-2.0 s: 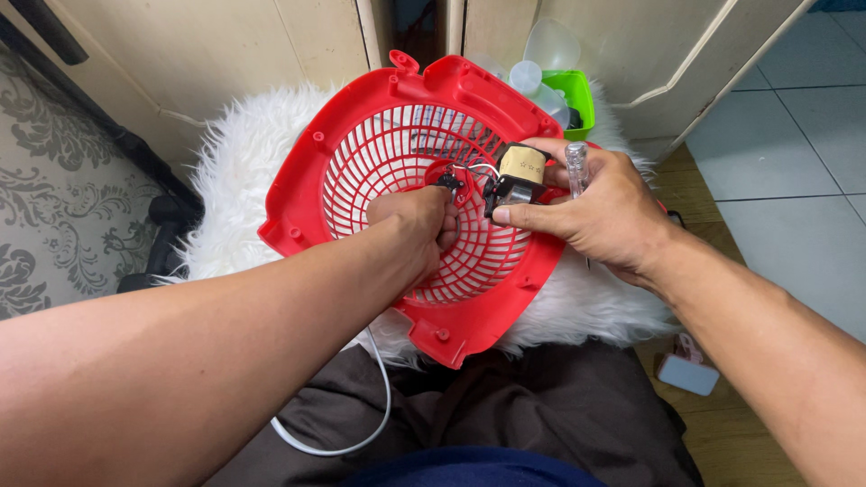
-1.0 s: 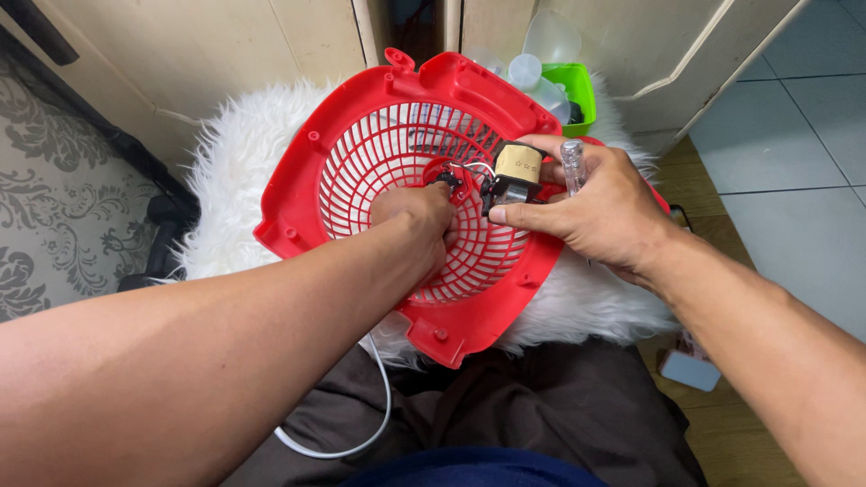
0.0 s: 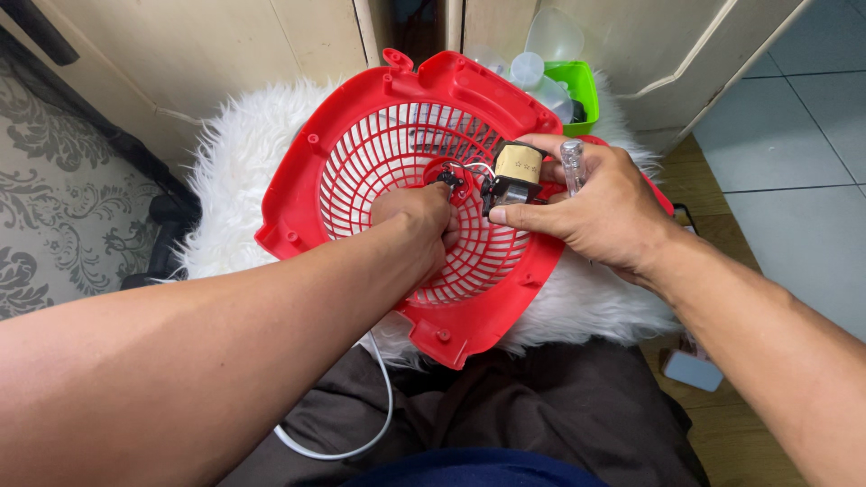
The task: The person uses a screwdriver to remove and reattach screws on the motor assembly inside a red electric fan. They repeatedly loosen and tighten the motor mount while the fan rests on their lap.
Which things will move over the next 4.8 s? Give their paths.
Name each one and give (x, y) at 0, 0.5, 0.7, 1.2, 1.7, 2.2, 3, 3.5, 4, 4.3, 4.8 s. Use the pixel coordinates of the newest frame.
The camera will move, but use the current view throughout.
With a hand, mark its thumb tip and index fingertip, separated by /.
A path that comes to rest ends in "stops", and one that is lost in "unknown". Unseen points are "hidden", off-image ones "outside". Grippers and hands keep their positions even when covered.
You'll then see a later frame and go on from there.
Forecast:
red fan housing with grille: (413, 180) (411, 180) (412, 181) (415, 181) (422, 179) (429, 170) (413, 165) (417, 161) (418, 176) (417, 163) (424, 173)
small fan motor: (514, 177) (512, 176) (514, 176) (514, 177) (517, 173) (517, 180) (382, 232) (372, 241) (388, 242) stops
clear-handled screwdriver: (574, 173) (574, 173) (574, 172) (574, 172) (575, 168) (575, 167) (422, 195) (399, 219) (582, 136) (593, 142) (576, 92)
left hand: (444, 186)/(446, 202) (442, 196)/(447, 205) (439, 198)/(443, 205) (445, 183)/(447, 203) (443, 191)/(445, 203) (444, 186)/(455, 189) (309, 149)/(293, 131) (309, 157)/(296, 142) (301, 148)/(288, 143) (294, 153)/(283, 149) (323, 253)/(323, 252)
right hand: (500, 214)/(510, 144) (500, 216)/(510, 144) (500, 215)/(510, 143) (502, 215)/(510, 143) (500, 209)/(504, 144) (501, 210)/(505, 150) (435, 244)/(405, 181) (427, 222)/(392, 199) (551, 155)/(592, 151) (547, 147)/(565, 154) (528, 106)/(520, 106)

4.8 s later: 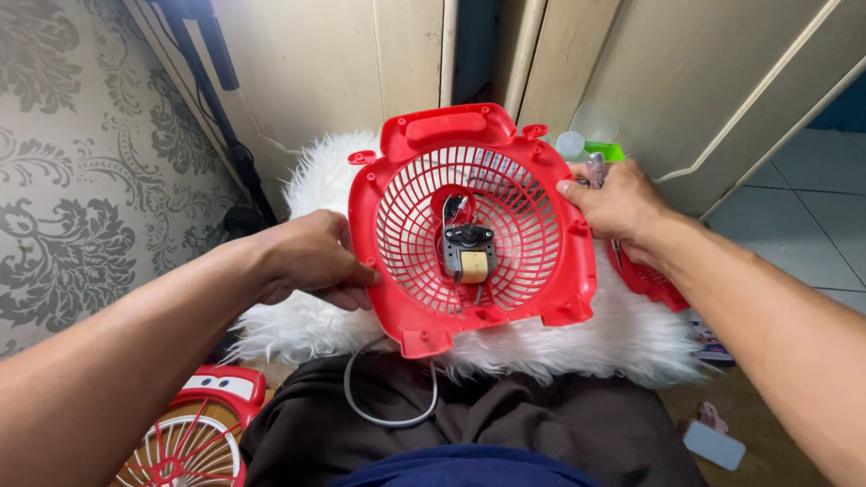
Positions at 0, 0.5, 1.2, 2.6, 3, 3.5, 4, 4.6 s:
clear-handled screwdriver: (598, 179) (600, 188) (585, 138) (542, 210) (522, 198) (488, 228) (493, 216) (488, 224)
left hand: (379, 273)/(376, 274) (383, 276)/(381, 267) (467, 279)/(432, 200) (480, 279)/(433, 225) (471, 277)/(434, 235) (467, 276)/(434, 231) stops
right hand: (558, 184)/(551, 183) (560, 193)/(553, 186) (562, 156)/(587, 154) (518, 216)/(527, 214) (510, 211)/(514, 202) (488, 220)/(523, 214) (500, 201)/(486, 208) (504, 219)/(506, 214)

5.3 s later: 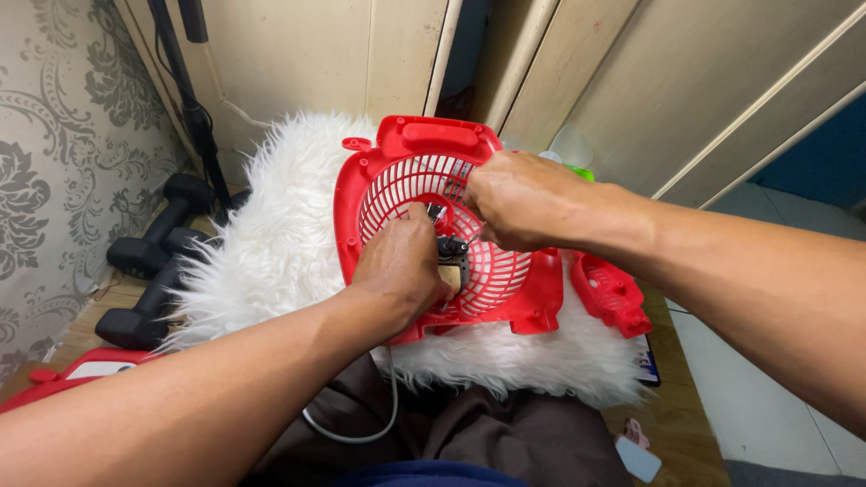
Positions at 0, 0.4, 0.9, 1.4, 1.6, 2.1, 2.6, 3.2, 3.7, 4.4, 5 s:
clear-handled screwdriver: (478, 234) (487, 230) (498, 225) (485, 226) (498, 213) (492, 218) (489, 222) (504, 218) (483, 212) (474, 224) (487, 191)
left hand: (446, 287)/(418, 233) (471, 329)/(458, 291) (441, 318)/(448, 303) (442, 316)/(448, 303) (441, 317)/(447, 304) (442, 317)/(443, 307) (441, 315)/(445, 303) (442, 318)/(448, 303) (446, 316)/(456, 298) (443, 314)/(457, 292) (445, 293)/(449, 289)
right hand: (489, 237)/(500, 221) (479, 210)/(525, 219) (497, 230)/(522, 220) (483, 229)/(499, 208) (474, 183)/(517, 221) (492, 221)/(515, 207) (497, 221)/(512, 209) (535, 208)/(520, 212) (473, 241)/(491, 239) (474, 240)/(486, 233) (509, 223)/(507, 201)

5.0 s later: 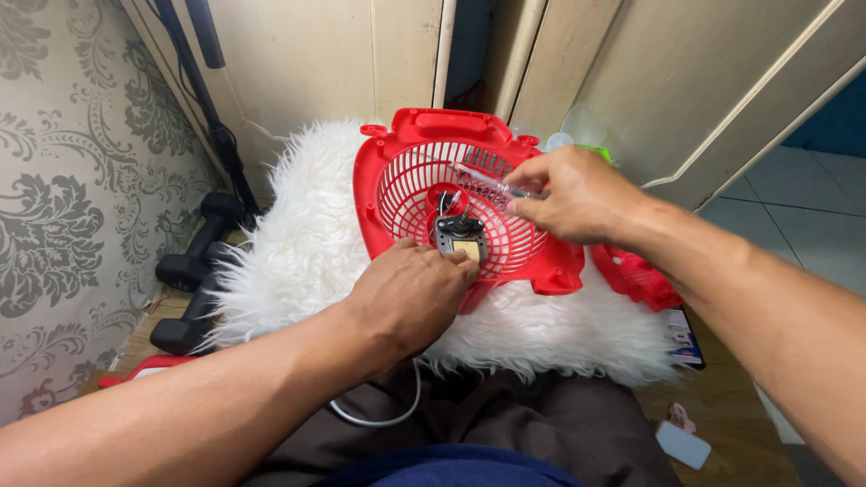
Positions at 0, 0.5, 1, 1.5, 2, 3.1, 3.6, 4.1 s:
clear-handled screwdriver: (490, 181) (484, 194) (454, 198) (451, 201) (438, 208) (496, 186) (509, 196) (506, 203)
right hand: (514, 211)/(511, 189) (480, 193)/(487, 185) (434, 167)/(489, 183) (449, 188)/(481, 183) (444, 206)/(463, 193) (495, 163)/(527, 180) (512, 176)/(542, 207) (508, 178)/(541, 210)

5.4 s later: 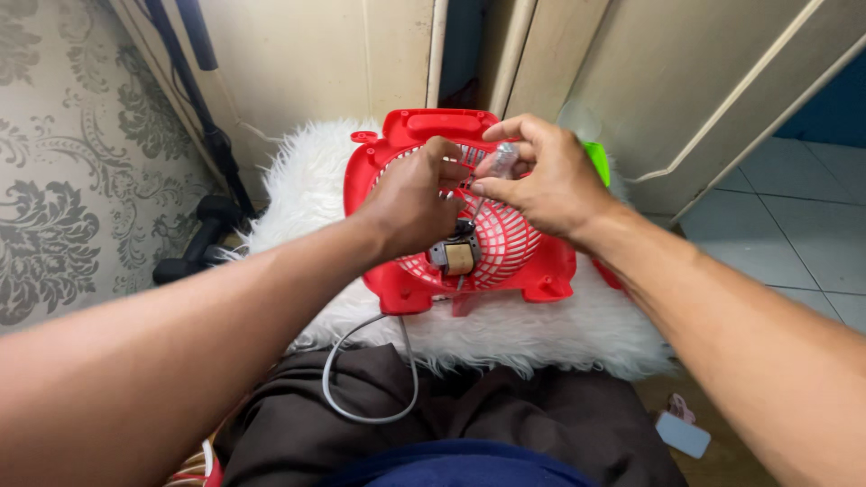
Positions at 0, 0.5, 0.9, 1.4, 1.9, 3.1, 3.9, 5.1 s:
red fan housing with grille: (467, 216) (467, 216) (467, 216) (467, 216) (467, 216) (467, 216) (458, 200) (456, 204)
clear-handled screwdriver: (497, 169) (485, 163) (485, 159) (496, 160) (496, 166) (561, 182) (658, 182) (675, 205)
long thin screw: hidden hidden hidden hidden hidden (508, 168) (609, 175) hidden
left hand: (460, 201)/(462, 156) (473, 205)/(481, 193) (485, 212)/(470, 196) (482, 213)/(481, 197) (464, 227)/(465, 216) (497, 159)/(492, 146) (423, 249)/(416, 200) (419, 238)/(409, 200)
right hand: (480, 187)/(489, 144) (474, 180)/(471, 161) (472, 164)/(494, 159) (476, 178)/(482, 167) (489, 180)/(485, 160) (521, 174)/(521, 175) (624, 179)/(627, 180) (647, 174)/(643, 198)

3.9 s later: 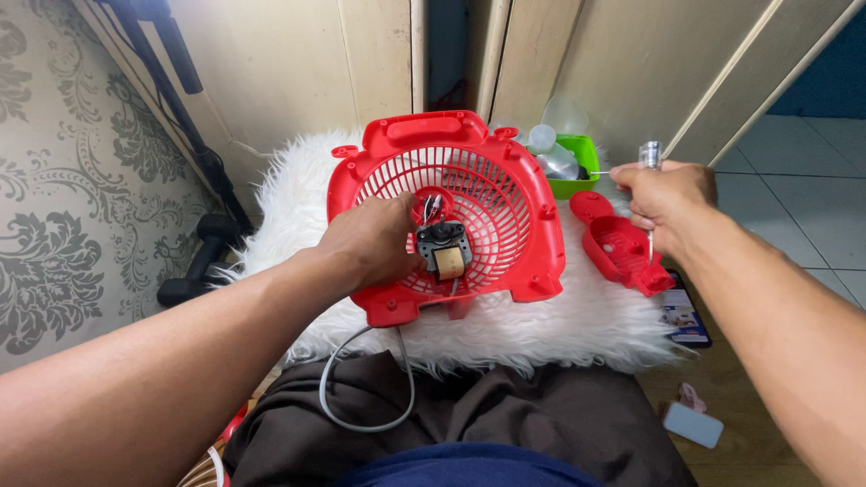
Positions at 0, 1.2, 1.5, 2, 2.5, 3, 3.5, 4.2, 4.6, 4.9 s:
red fan housing with grille: (447, 214) (445, 217) (445, 215) (423, 214) (420, 215) (419, 212) (423, 219) (404, 258) stops
small fan motor: (444, 250) (444, 250) (447, 253) (438, 252) (438, 251) (439, 253) (436, 253) (428, 261) stops
clear-handled screwdriver: (649, 176) (668, 198) (487, 158) (454, 191) (442, 188) (443, 193) (428, 192) (421, 183) (417, 178) (402, 193)
left hand: (418, 264)/(407, 216) (413, 254)/(401, 217) (419, 262)/(393, 221) (418, 263)/(392, 230) (419, 264)/(392, 228) (419, 267)/(392, 231) (421, 247)/(405, 216) (415, 218)/(417, 208) (422, 211)/(396, 213) (421, 216)/(418, 185)
right hand: (615, 176)/(618, 177) (637, 170)/(636, 193) (490, 151)/(490, 145) (444, 193)/(459, 192) (433, 200)/(443, 194) (436, 202)/(444, 197) (416, 203)/(428, 193) (413, 202)/(412, 192) (402, 200)/(428, 187) (396, 207)/(394, 179)

